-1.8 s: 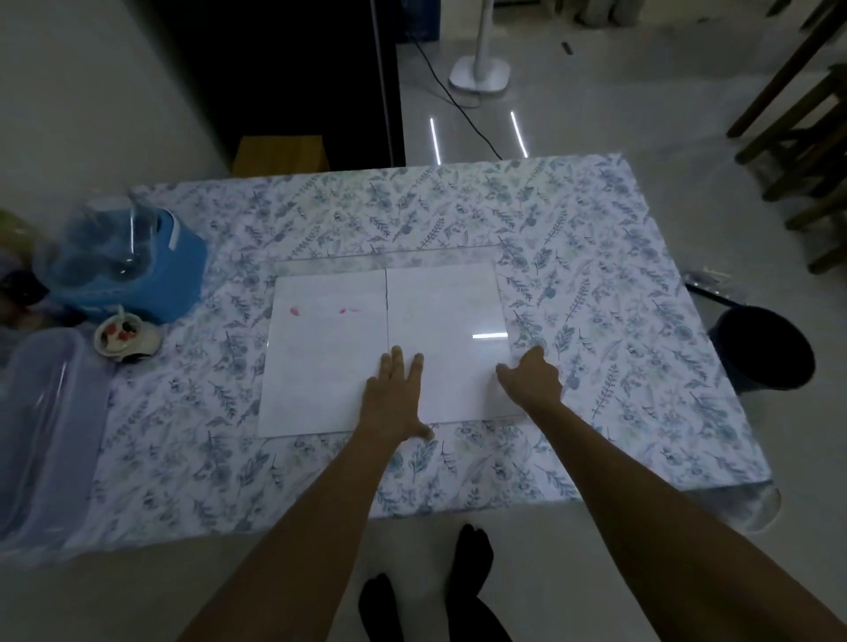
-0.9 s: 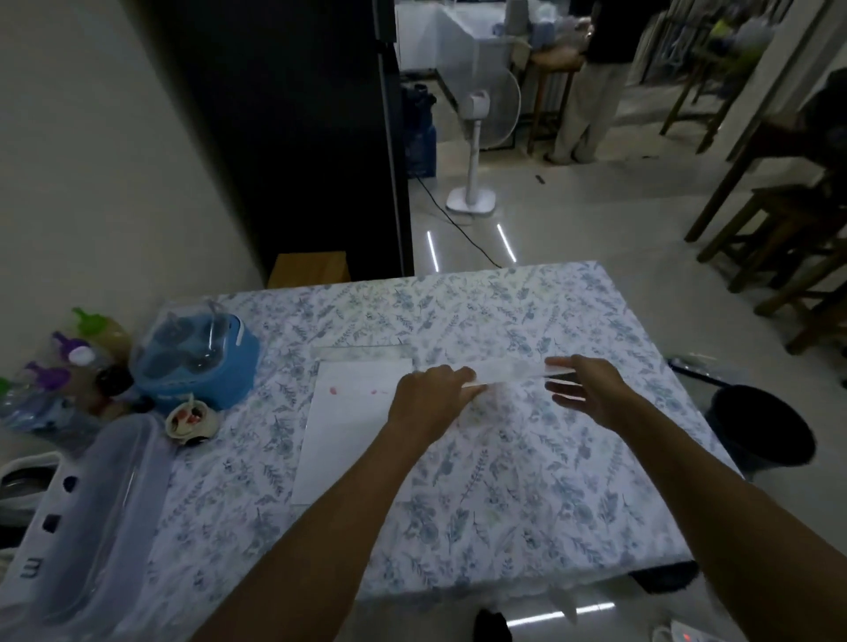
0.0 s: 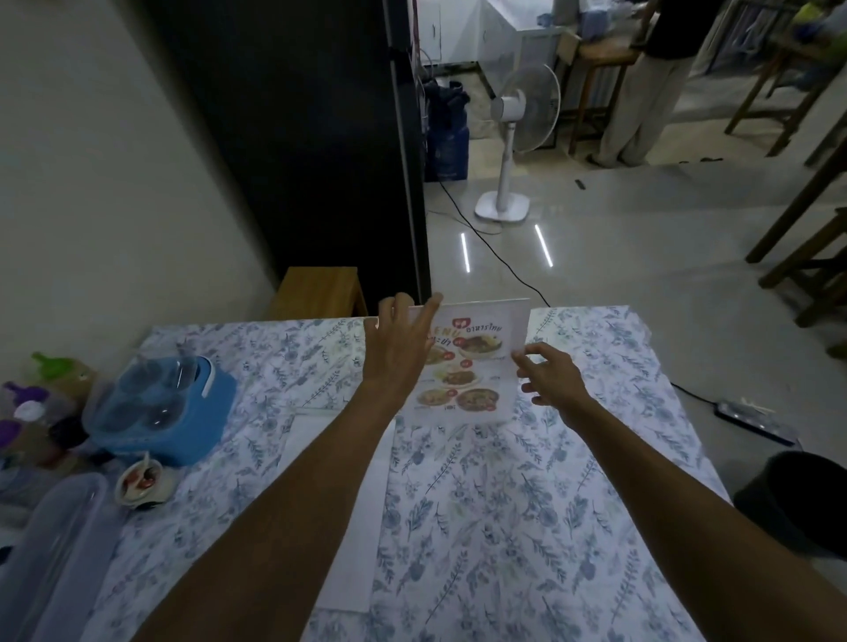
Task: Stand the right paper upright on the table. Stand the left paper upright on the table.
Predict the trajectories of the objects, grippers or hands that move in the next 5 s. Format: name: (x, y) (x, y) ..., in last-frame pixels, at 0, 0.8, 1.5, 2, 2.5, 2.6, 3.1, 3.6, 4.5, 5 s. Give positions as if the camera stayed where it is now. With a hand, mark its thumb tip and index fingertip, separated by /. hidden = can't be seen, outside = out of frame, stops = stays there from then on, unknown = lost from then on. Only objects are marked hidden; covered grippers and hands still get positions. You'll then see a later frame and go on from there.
Chinese food menu in clear stand: (347, 510) (347, 510) (347, 510) (347, 510) (347, 510) (320, 534) (303, 527) (311, 435) (318, 415) (306, 416)
left hand: (435, 342)/(431, 294) (384, 356)/(387, 306) (279, 487)/(269, 449) (293, 498)/(268, 471) (270, 516)/(253, 499) (259, 531)/(243, 511) (203, 553)/(205, 540) (234, 445)/(230, 438) (250, 419)/(243, 397) (282, 438)/(267, 417)
right hand: (514, 349)/(518, 355) (473, 396)/(487, 392) (368, 495)/(392, 488) (369, 509)/(391, 508) (362, 530)/(366, 533) (363, 551)/(366, 547) (375, 553)/(362, 543) (346, 445)/(359, 453) (368, 419)/(382, 401) (423, 459)/(428, 442)

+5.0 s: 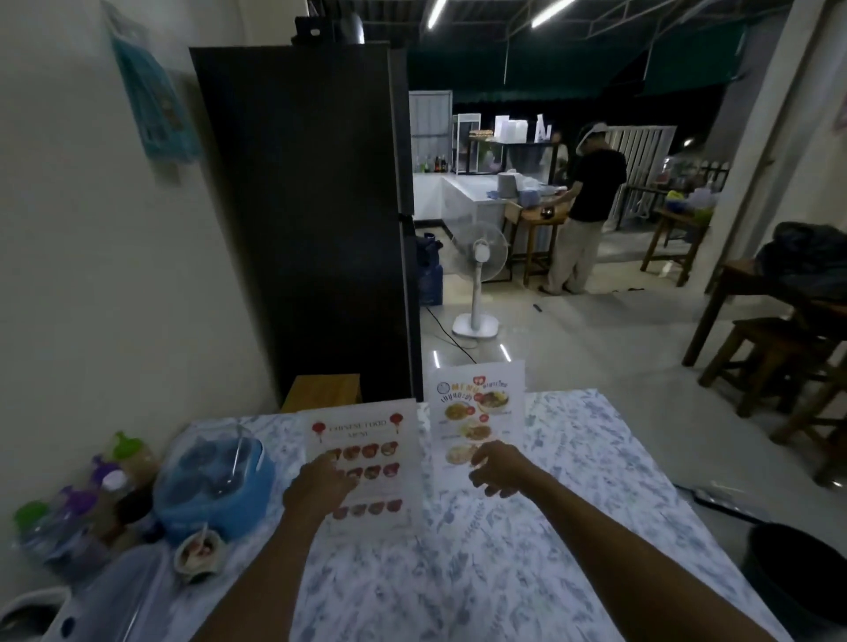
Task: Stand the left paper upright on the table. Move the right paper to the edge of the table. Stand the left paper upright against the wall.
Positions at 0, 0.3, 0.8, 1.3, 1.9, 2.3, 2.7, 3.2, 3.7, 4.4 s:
Thai food menu in clear stand: (476, 426) (476, 426) (476, 426) (493, 411) (564, 364) (568, 358) stops
left hand: (360, 476)/(339, 467) (440, 490)/(423, 495) (469, 453)/(430, 444) (465, 435)/(447, 422) (546, 384)/(525, 373) (547, 380)/(531, 369) (546, 382)/(535, 376) (526, 416)/(511, 410) (464, 480)/(451, 475) (317, 505)/(310, 501)
right hand: (475, 480)/(475, 471) (517, 488)/(519, 478) (516, 460)/(534, 445) (535, 444)/(529, 433) (602, 395)/(596, 384) (605, 389)/(598, 386) (605, 393)/(599, 388) (588, 418)/(589, 414) (482, 466)/(483, 459) (418, 492)/(419, 491)

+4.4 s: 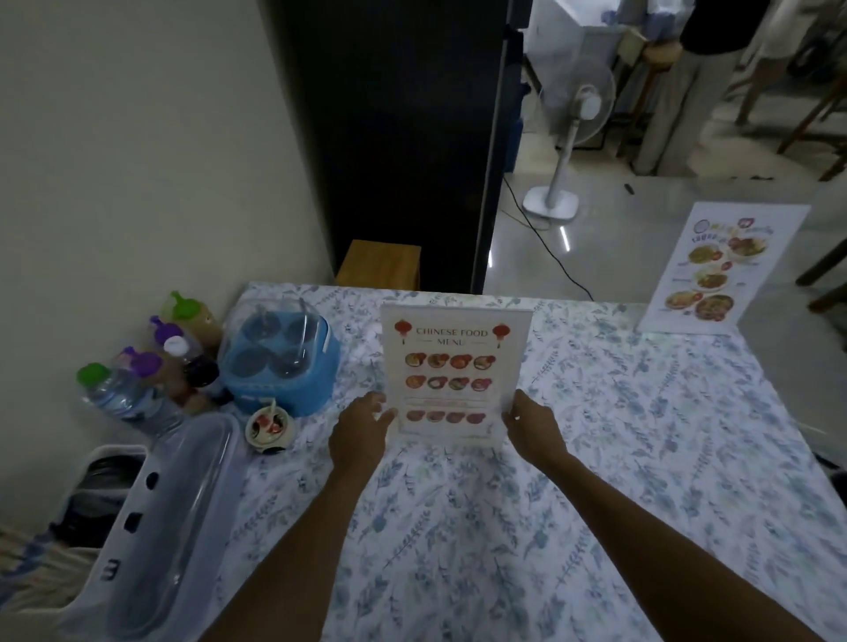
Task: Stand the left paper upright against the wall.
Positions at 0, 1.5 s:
Chinese food menu in clear stand: (451, 377) (251, 232)
left hand: (394, 406)/(385, 399) (219, 257)/(215, 263)
right hand: (508, 410)/(507, 406) (305, 258)/(304, 259)

